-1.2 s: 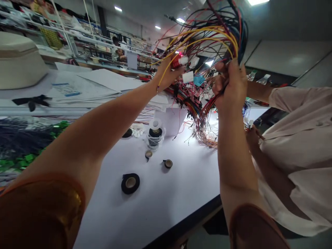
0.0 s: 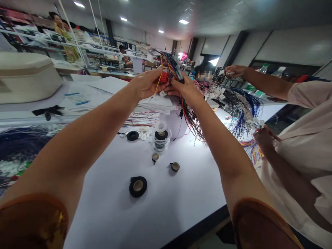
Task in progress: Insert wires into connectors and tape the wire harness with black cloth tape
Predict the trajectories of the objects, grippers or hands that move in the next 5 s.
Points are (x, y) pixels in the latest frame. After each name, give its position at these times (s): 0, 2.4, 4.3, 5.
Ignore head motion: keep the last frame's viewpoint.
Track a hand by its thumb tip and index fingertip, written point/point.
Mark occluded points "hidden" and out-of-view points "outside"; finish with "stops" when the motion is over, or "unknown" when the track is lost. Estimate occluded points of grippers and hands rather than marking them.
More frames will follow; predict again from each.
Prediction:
multicolored wire harness bundle: (176, 80) (229, 63) (158, 232) (136, 201)
left hand: (160, 59)/(164, 73) (179, 64)/(178, 48) unknown
right hand: (169, 75)/(175, 75) (240, 48)/(228, 58) outside (163, 173)/(162, 172)

